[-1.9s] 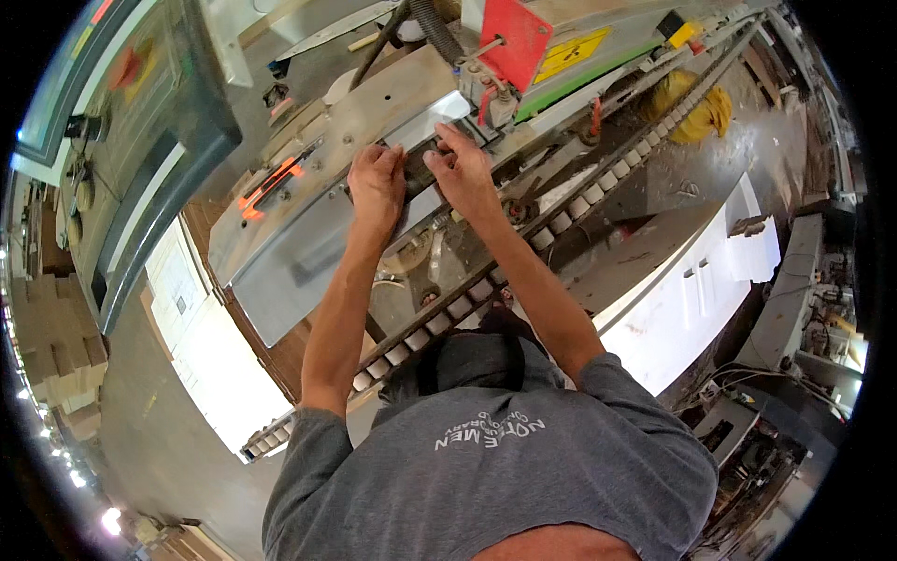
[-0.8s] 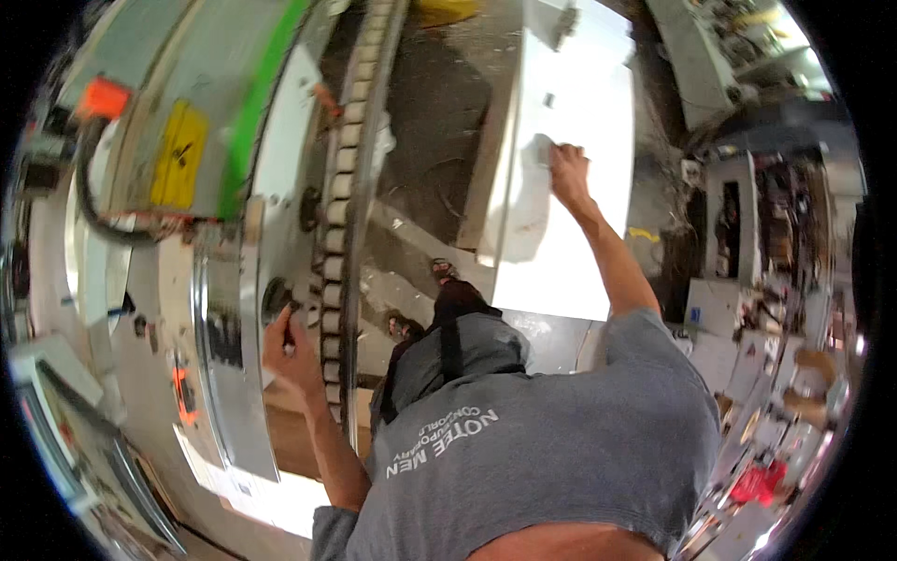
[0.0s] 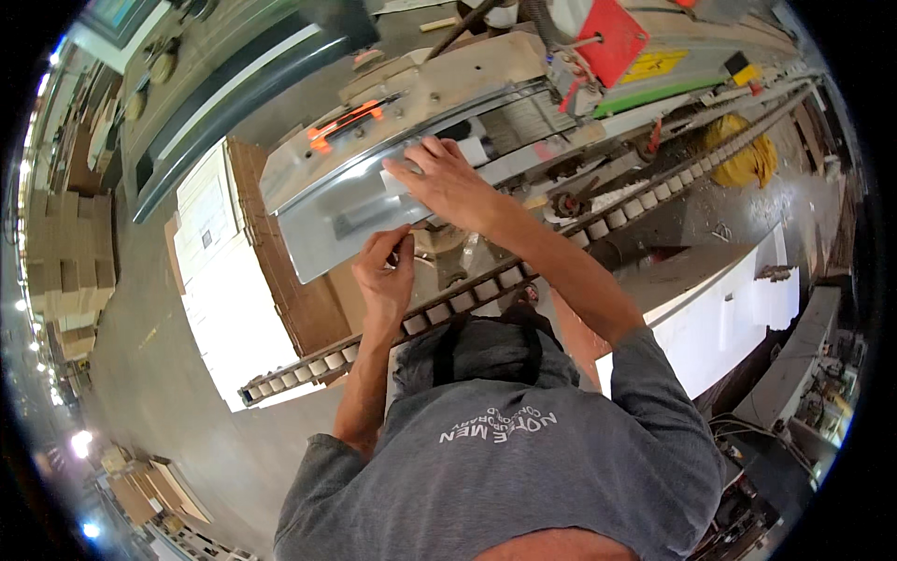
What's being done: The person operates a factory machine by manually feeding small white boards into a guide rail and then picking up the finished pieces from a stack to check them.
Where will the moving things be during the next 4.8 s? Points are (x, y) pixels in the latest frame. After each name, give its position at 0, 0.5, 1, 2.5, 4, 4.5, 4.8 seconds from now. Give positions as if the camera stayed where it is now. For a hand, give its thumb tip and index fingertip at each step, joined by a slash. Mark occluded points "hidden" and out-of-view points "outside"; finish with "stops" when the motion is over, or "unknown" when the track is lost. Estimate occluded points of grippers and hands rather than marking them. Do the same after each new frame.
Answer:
small white board: (432, 164) (377, 154) (427, 125) hidden hidden hidden hidden
small white board: hidden hidden hidden (719, 312) (397, 148) (466, 117) (521, 94)
left hand: (408, 239)/(408, 227) (371, 191)/(364, 180) (402, 164)/(400, 156) (461, 172)/(459, 162) (368, 184)/(363, 174) (432, 146)/(428, 139) (485, 122)/(483, 116)
right hand: (425, 185)/(396, 160) (417, 188)/(421, 162) (428, 170)/(442, 140) (714, 323)/(729, 311) (400, 191)/(414, 154) (456, 151)/(476, 120) (503, 130)/(525, 99)

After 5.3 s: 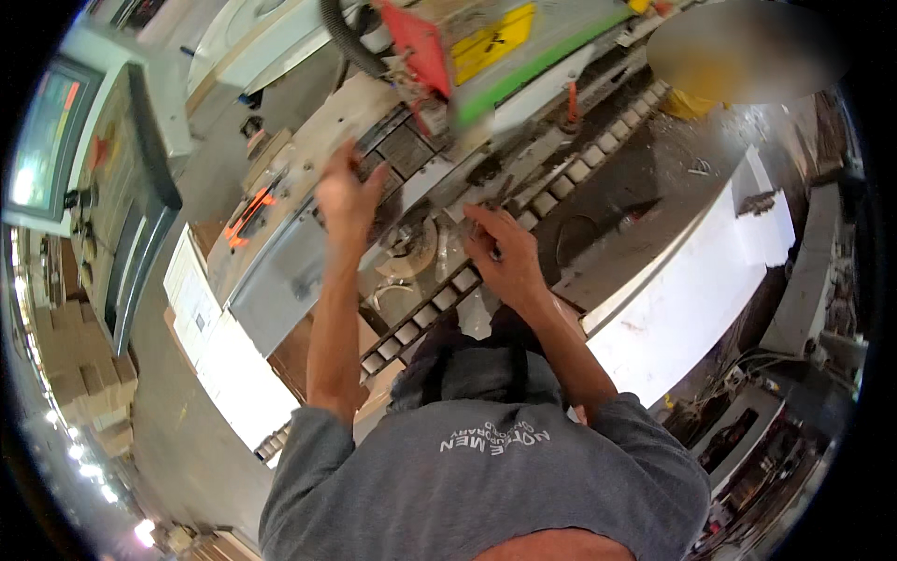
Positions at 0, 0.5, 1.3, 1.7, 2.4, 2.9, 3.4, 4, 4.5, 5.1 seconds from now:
stack of white boards: (764, 231) (764, 231) (764, 231) (764, 231) (761, 235) (740, 272) (719, 292) (730, 290) (711, 302) (680, 333)
stack of white boards: hidden hidden (791, 234) (791, 234) (768, 246) (751, 254) (729, 270) stops
stack of white boards: hidden hidden (788, 214) (788, 214) (773, 234) (761, 248) (743, 264) stops
left hand: (380, 164)/(353, 148) (559, 499)/(644, 493) (784, 186)/(780, 169) (741, 153)/(740, 154) (748, 181)/(746, 185) (722, 211)/(725, 214) (703, 226)/(709, 231) (695, 240)/(691, 238) (677, 264)/(674, 257) (646, 274)/(646, 274)

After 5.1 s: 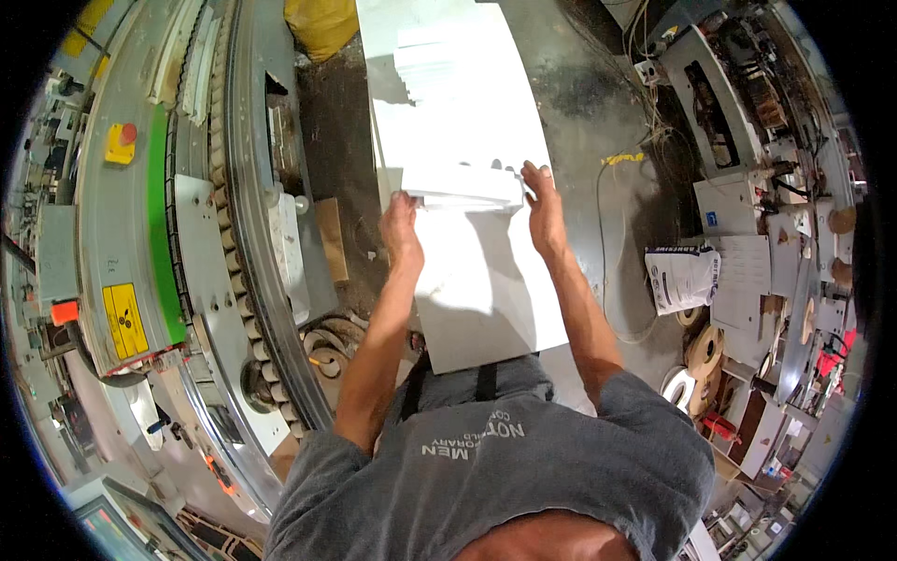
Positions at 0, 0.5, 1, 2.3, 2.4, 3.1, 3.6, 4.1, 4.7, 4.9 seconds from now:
small white board: hidden (454, 200) (459, 185) (241, 420) (236, 419) (228, 404) (207, 352) hidden hidden hidden
small white board: hidden hidden hidden hidden hidden hidden hidden hidden (463, 142) (284, 287)
stack of white boards: (446, 73) (442, 75) (446, 110) stops
left hand: (396, 192)/(406, 186) (412, 112)/(416, 106) (404, 139)/(403, 136) (258, 455)/(238, 462) (252, 452)/(233, 459) (244, 449)/(240, 453) (216, 390)/(215, 391) (211, 384)/(204, 382) (269, 433)/(263, 429) (281, 451)/(274, 448)
right hand: (545, 166)/(526, 163) (497, 83)/(485, 86) (512, 127)/(511, 122) (251, 452)/(234, 438) (257, 451)/(244, 434) (235, 439)/(239, 432) (208, 379)/(212, 367) (304, 356)/(279, 336) (478, 157)/(465, 127) (316, 283)/(280, 279)

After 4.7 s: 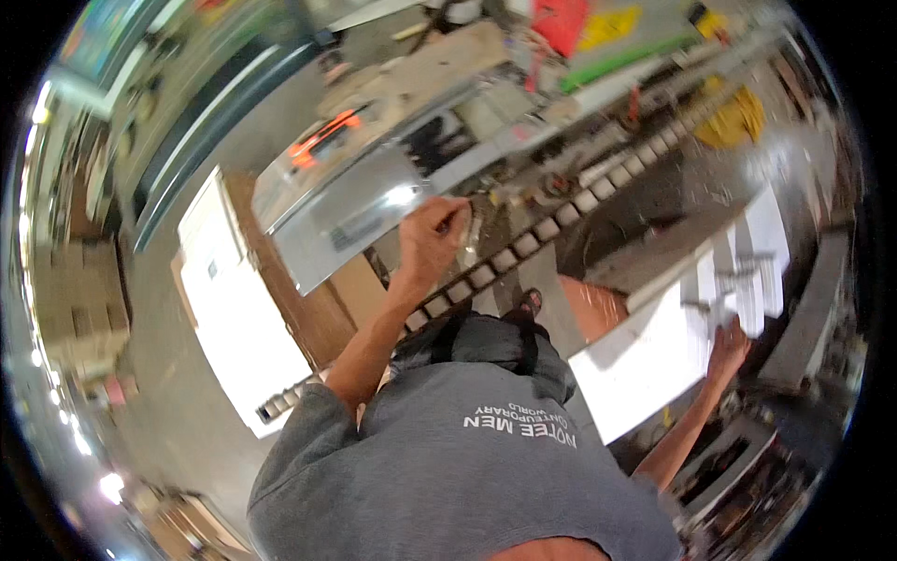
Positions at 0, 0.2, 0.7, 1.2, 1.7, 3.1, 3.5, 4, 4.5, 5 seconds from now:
small white board: (726, 311) (640, 213) (394, 161) (382, 155) (404, 139) hidden hidden hidden hidden hidden
small white board: hidden hidden hidden hidden hidden (715, 318) (647, 238) (377, 168) (381, 157) (429, 120)
left hand: (458, 215)/(458, 204) (436, 234)/(433, 224) (355, 237)/(348, 228) (347, 206)/(330, 200) (375, 174)/(365, 172) (419, 188)/(418, 182) (415, 211)/(414, 205) (343, 239)/(338, 232) (354, 197)/(343, 191) (400, 157)/(393, 155)
right hand: (720, 325)/(735, 311) (652, 245)/(657, 215) (422, 166)/(409, 145) (390, 189)/(396, 158) (399, 173)/(413, 142) (707, 323)/(719, 320) (651, 268)/(667, 244) (395, 174)/(387, 158) (384, 193)/(395, 161) (421, 157)/(436, 127)

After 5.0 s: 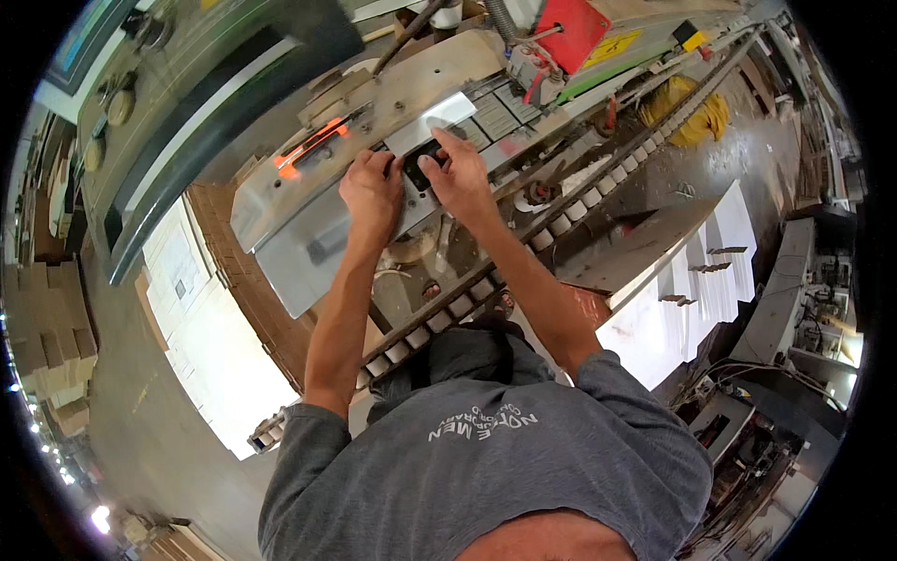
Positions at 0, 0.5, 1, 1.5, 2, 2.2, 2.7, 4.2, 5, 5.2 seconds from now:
small white board: (430, 123) (482, 93) hidden hidden hidden hidden hidden hidden hidden hidden
small white board: hidden hidden hidden (687, 317) (434, 211) (386, 186) (374, 170) (497, 83) hidden hidden
small white board: hidden hidden hidden hidden hidden hidden hidden hidden (683, 301) (601, 237)
left hand: (397, 160)/(389, 158) (470, 116)/(462, 111) (458, 137)/(452, 129) (445, 209)/(443, 204) (377, 243)/(373, 237) (345, 252)/(342, 246) (345, 219)/(330, 213) (491, 100)/(478, 91) (451, 245)/(449, 237) (447, 249)/(444, 241)
right hand: (423, 161)/(437, 131) (487, 123)/(500, 96) (643, 283)/(660, 265) (683, 329)/(697, 316) (461, 228)/(446, 197) (399, 204)/(376, 182) (381, 211)/(385, 181) (572, 240)/(586, 212) (671, 307)/(686, 294) (601, 264)/(615, 236)

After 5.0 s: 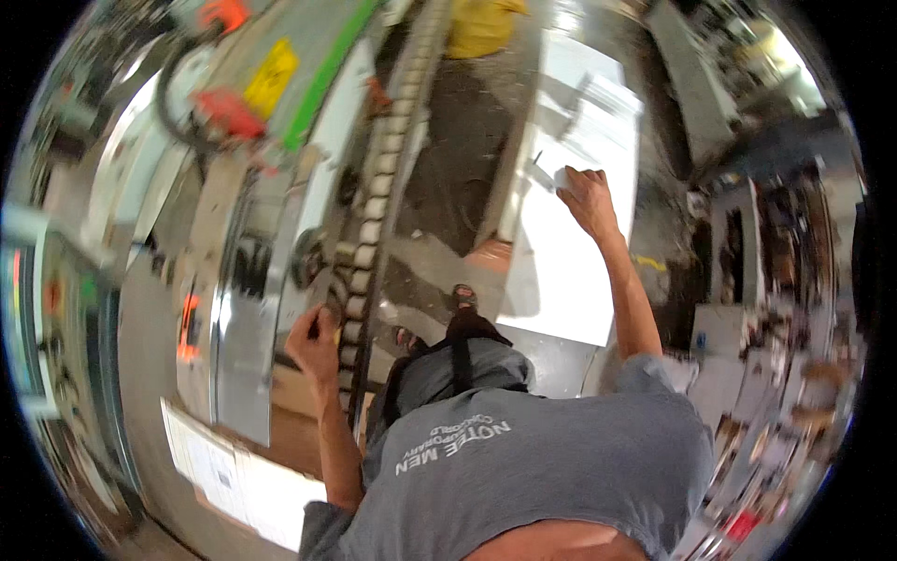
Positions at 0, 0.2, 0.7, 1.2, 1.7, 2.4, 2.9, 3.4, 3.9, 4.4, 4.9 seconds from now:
small white board: (569, 178) (423, 206) (239, 311) (232, 301) (240, 256) (261, 173) hidden hidden hidden hidden hidden
small white board: hidden hidden hidden hidden hidden hidden (591, 192) (566, 185) (256, 317) (232, 313) (233, 286)
left hand: (322, 311)/(319, 306) (318, 318)/(314, 314) (268, 366)/(263, 364) (240, 339)/(230, 344) (243, 295)/(240, 300) (276, 177)/(269, 186) (281, 269)/(281, 267) (298, 293)/(297, 292) (267, 368)/(264, 365) (242, 353)/(231, 356) (240, 324)/(236, 328)
right hand: (562, 193)/(567, 170) (442, 226)/(434, 193) (257, 309)/(233, 298) (255, 322)/(245, 293) (258, 278)/(247, 249) (328, 232)/(319, 203) (579, 210)/(589, 183) (560, 199)/(564, 171) (275, 304)/(249, 296) (259, 328)/(248, 302) (257, 312)/(248, 280)

